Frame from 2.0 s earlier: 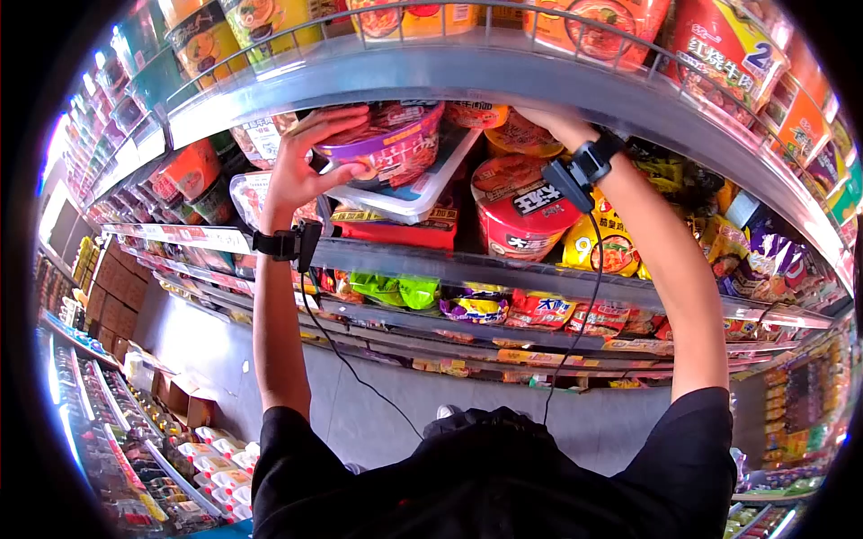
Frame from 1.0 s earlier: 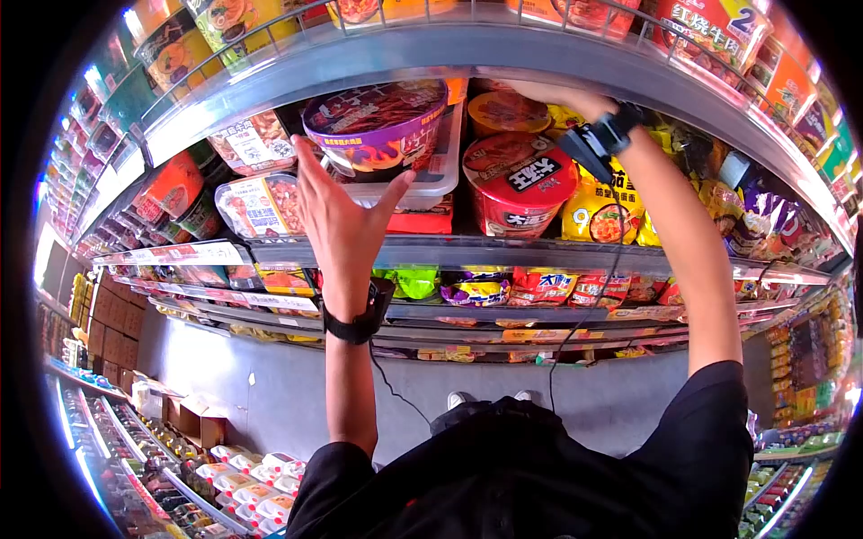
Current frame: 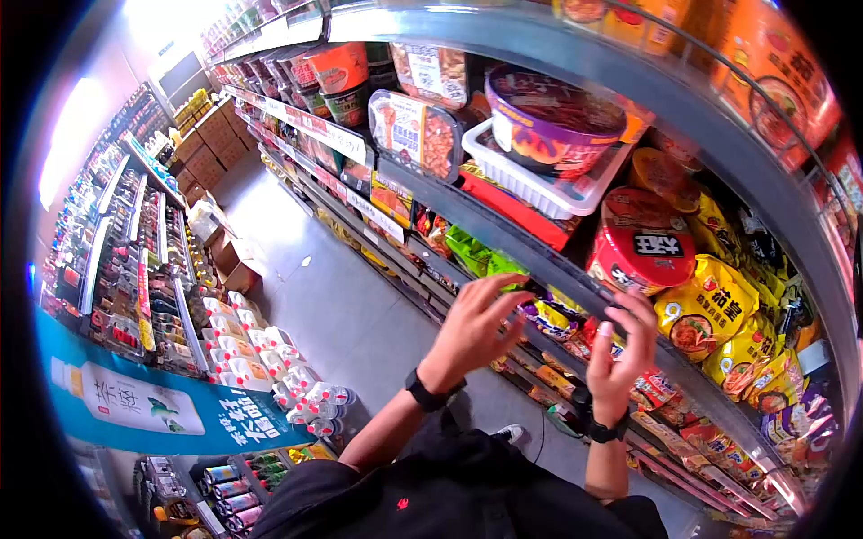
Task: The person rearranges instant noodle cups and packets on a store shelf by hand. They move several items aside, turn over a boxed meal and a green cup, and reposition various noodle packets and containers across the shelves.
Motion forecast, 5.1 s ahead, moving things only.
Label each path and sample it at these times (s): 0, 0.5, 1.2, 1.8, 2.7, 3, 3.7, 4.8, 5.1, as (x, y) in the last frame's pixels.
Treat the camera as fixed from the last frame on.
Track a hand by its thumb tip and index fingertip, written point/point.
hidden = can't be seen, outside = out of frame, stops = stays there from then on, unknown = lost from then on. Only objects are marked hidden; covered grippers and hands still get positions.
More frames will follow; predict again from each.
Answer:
mushroom beef boxed rice meal: (431, 71) (431, 71) (428, 65) (399, 89) (343, 85) (340, 101) (351, 118) (385, 68) (427, 69)
left hand: (518, 317)/(529, 293) (341, 187)/(336, 161) (386, 108)/(389, 79) (376, 105)/(379, 70) (352, 89)/(338, 55) (315, 146)/(340, 133) (310, 130)/(354, 116) (360, 81)/(382, 51) (409, 79)/(416, 50)
right hand: (607, 323)/(612, 310) (378, 171)/(406, 136) (441, 71)/(473, 46) (417, 103)/(414, 99) (352, 99)/(326, 96) (310, 135)/(380, 84) (367, 103)/(401, 100) (397, 78)/(429, 72) (434, 75)/(473, 61)

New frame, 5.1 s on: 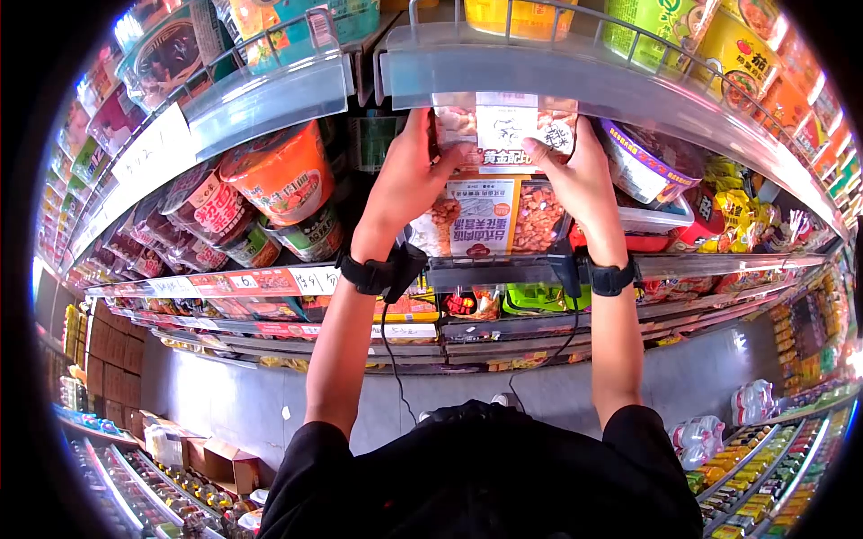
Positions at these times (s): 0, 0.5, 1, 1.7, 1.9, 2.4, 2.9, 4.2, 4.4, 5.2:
green and white noodle cup: (376, 141) (376, 141) (376, 132) (376, 119) (366, 119) (354, 140) (357, 149) (743, 278) (753, 251) (740, 196)
left hand: (466, 151)/(448, 104) (424, 144)/(406, 125) (359, 164)/(378, 156) (377, 158)/(398, 150) (391, 160)/(388, 152) (400, 201)/(370, 181) (400, 237)/(378, 209) (721, 311)/(721, 252) (754, 286)/(744, 235) (746, 233)/(742, 188)
right hand: (523, 137)/(555, 109) (525, 151)/(563, 110) (359, 170)/(371, 139) (369, 90)/(371, 78) (366, 113)/(372, 89) (358, 136)/(367, 92) (328, 170)/(362, 102) (744, 295)/(760, 264) (774, 276)/(779, 250) (746, 236)/(762, 198)

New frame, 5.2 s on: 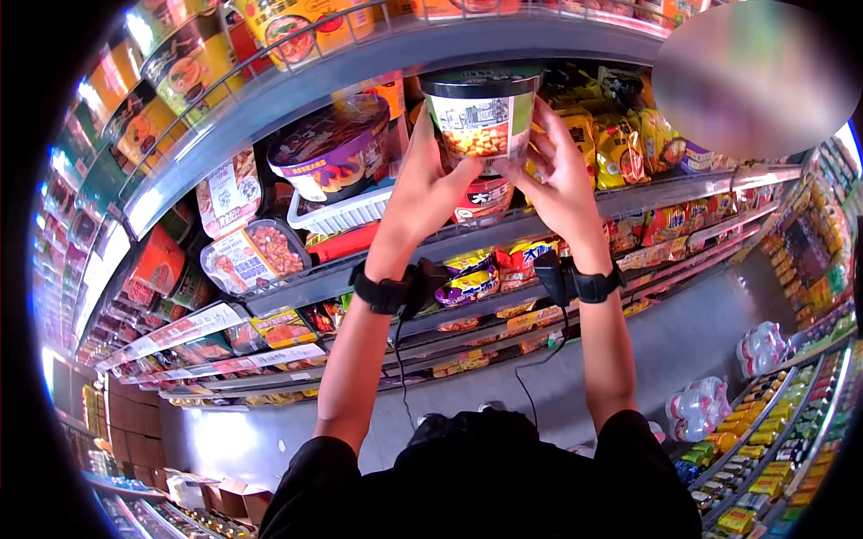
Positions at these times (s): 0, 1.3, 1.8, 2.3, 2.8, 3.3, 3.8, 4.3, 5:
left hand: (480, 161)/(461, 104) (216, 455)/(204, 445) (180, 458)/(174, 452) (133, 425)/(131, 421) (116, 418)/(113, 415) (108, 411)/(107, 408) (110, 399)/(109, 396) (127, 378)/(127, 371) (135, 376)/(133, 372)
right hand: (494, 164)/(533, 96) (210, 407)/(203, 395) (179, 427)/(172, 417) (140, 400)/(139, 395) (134, 446)/(134, 443) (121, 436)/(122, 433) (114, 416)/(114, 414) (131, 376)/(131, 371) (137, 363)/(141, 362)

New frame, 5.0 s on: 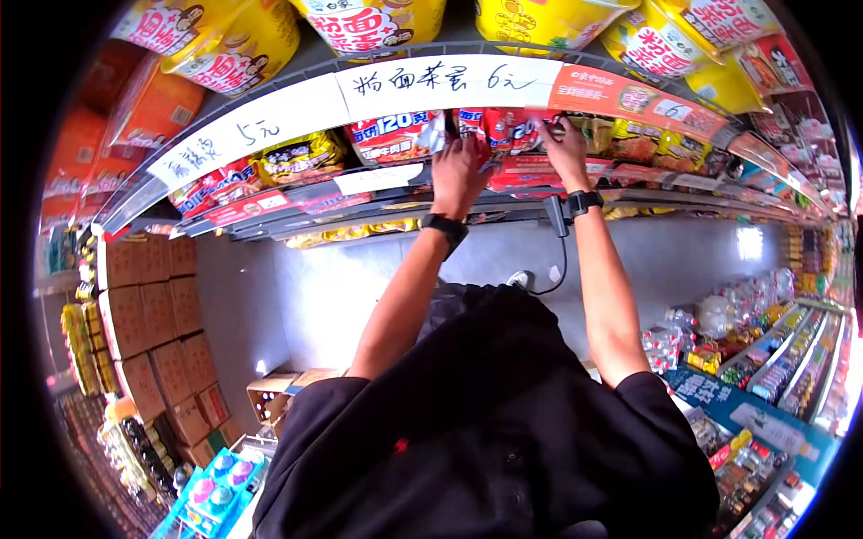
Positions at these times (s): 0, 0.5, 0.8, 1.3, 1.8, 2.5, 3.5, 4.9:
black noodle packet: hidden hidden hidden hidden (762, 184) (755, 180) (741, 173) (759, 184)
left hand: (491, 161)/(475, 146) (478, 127)/(470, 125) (472, 146)/(458, 142) (479, 142)/(463, 136) (678, 183)/(693, 164) (728, 188)/(727, 181) (712, 170)/(707, 162) (770, 188)/(757, 176)
right hand: (534, 122)/(544, 123) (539, 112)/(552, 116) (527, 123)/(552, 118) (568, 152)/(582, 140) (665, 175)/(688, 157) (741, 191)/(746, 185) (738, 168)/(737, 159) (789, 190)/(790, 185)

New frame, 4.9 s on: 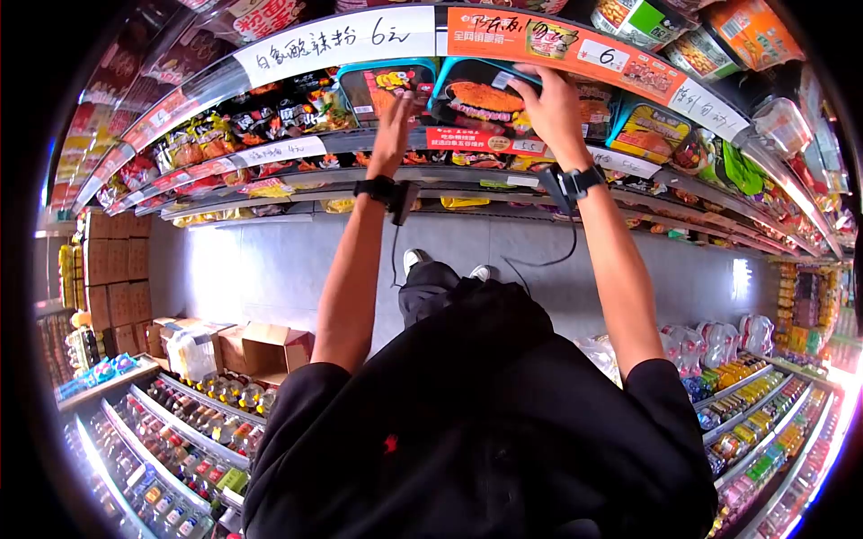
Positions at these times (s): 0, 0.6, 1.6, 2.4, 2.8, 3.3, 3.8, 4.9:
black and teal noodle box: (483, 94) (498, 191) (494, 100) (490, 100) (492, 99) (497, 99) (506, 99) (495, 103)
left hand: (403, 100)/(409, 92) (476, 198)/(461, 179) (463, 135)/(439, 102) (466, 136)/(445, 104) (497, 121)/(494, 95) (488, 85)/(481, 73) (481, 48)/(490, 49) (567, 234)/(563, 220)
right hand: (510, 81)/(520, 68) (531, 180)/(541, 167) (530, 119)/(545, 125) (519, 119)/(536, 123) (547, 85)/(562, 77) (554, 54)/(544, 58) (560, 45)/(550, 38) (641, 270)/(637, 255)

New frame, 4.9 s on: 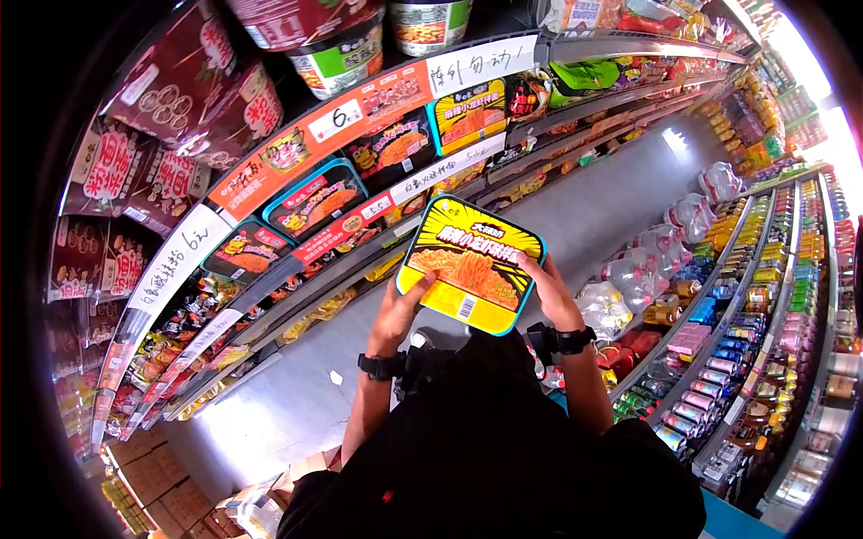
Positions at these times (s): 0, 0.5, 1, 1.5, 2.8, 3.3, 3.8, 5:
yellow and teal noodle box: (471, 264) (554, 184) (559, 147) (572, 123) (571, 13) (555, 2) outside outside
left hand: (428, 276)/(425, 261) (542, 197)/(525, 188) (555, 159)/(519, 151) (571, 144)/(545, 127) (551, 12)/outside (541, 3)/outside (513, 18)/outside (580, 118)/(572, 110)
right hand: (518, 255)/(511, 240) (594, 208)/(583, 193) (603, 161)/(590, 152) (602, 140)/(602, 133) (634, 66)/(654, 52) (590, 69)/(614, 23) (518, 37)/(545, 1) (605, 120)/(610, 101)

